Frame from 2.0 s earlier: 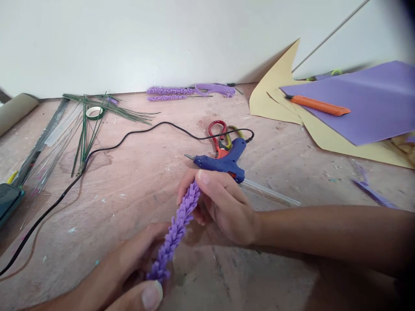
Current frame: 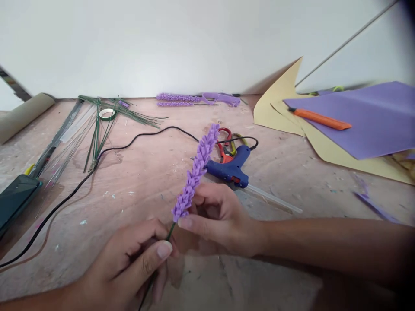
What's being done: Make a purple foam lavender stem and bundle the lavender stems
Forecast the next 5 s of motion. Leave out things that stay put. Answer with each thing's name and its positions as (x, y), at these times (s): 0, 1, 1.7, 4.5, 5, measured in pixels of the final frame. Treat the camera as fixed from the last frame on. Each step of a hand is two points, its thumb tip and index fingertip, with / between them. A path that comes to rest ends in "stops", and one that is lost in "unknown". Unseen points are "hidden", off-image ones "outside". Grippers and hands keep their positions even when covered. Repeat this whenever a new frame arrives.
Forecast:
purple foam lavender stem: (195, 177) (194, 177) (205, 52) hidden hidden
bunch of purple lavender stems: (177, 99) (177, 99) (177, 99) (167, 97) (168, 87)
left hand: (169, 240)/(169, 271) (179, 246)/(172, 279) (187, 274)/(178, 266) unknown
right hand: (174, 223)/(204, 224) (173, 228)/(190, 233) (187, 59)/(194, 73) (170, 100)/(170, 96) (171, 97)/(170, 93)

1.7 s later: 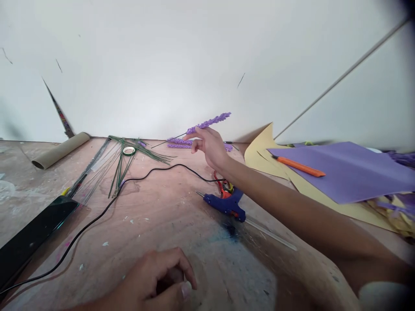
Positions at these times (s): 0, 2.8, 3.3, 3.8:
bunch of purple lavender stems: (180, 143) (176, 140) (177, 133) (171, 148)
right hand: (195, 125)/(199, 133) (178, 143)/(178, 140) (179, 141)/(179, 138) (172, 148)/(173, 145)

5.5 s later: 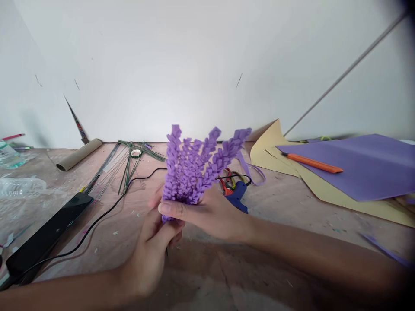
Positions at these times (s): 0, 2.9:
bunch of purple lavender stems: (191, 173) (173, 171)
purple sheet: (363, 166) (409, 158)
cut yellow paper sheet: (327, 192) (323, 144)
left hand: (183, 218)/(175, 228) (156, 190)/(157, 191)
right hand: (157, 209)/(170, 217) (309, 131)/(320, 122)

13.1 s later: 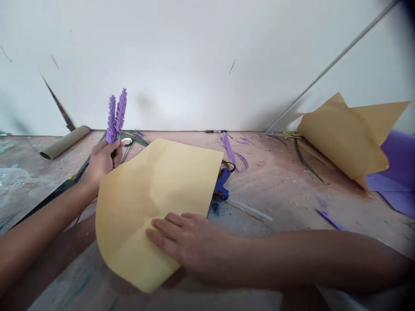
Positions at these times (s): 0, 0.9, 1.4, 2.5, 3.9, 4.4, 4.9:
bunch of purple lavender stems: hidden (124, 171) (126, 174) (165, 188) hidden (174, 191) (130, 167)
large yellow paper sheet: (156, 203) (161, 236) stops
blue hot glue gun: (222, 184) (235, 184) (249, 153) (108, 141) (91, 157) stops
right hand: (165, 256)/(147, 233) (238, 191)/(228, 175) (248, 159)/(238, 138) (108, 145)/(109, 131) (109, 204)/(136, 226) unknown

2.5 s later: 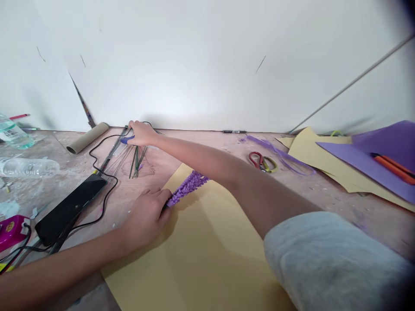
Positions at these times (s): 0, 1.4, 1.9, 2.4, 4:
bunch of purple lavender stems: (185, 188) hidden (193, 193) (149, 165) (153, 160)
large yellow paper sheet: (195, 251) (195, 251) (195, 251) (195, 251) (240, 201)
blue hot glue gun: (128, 139) (113, 154) stops
red and yellow scissors: (263, 163) (263, 163) (263, 163) (263, 163) (287, 144)
right hand: (128, 143)/(129, 130) (165, 207)/(181, 229) unknown

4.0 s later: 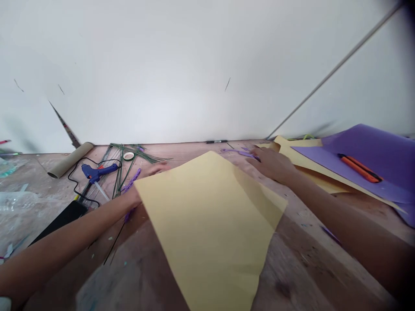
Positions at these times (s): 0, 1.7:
red and yellow scissors: (258, 155) (274, 175)
orange utility knife: (360, 168) (285, 157)
left hand: (166, 177)/(166, 175) (146, 214)/(155, 201)
right hand: (245, 159)/(245, 154) (267, 169)/(271, 162)

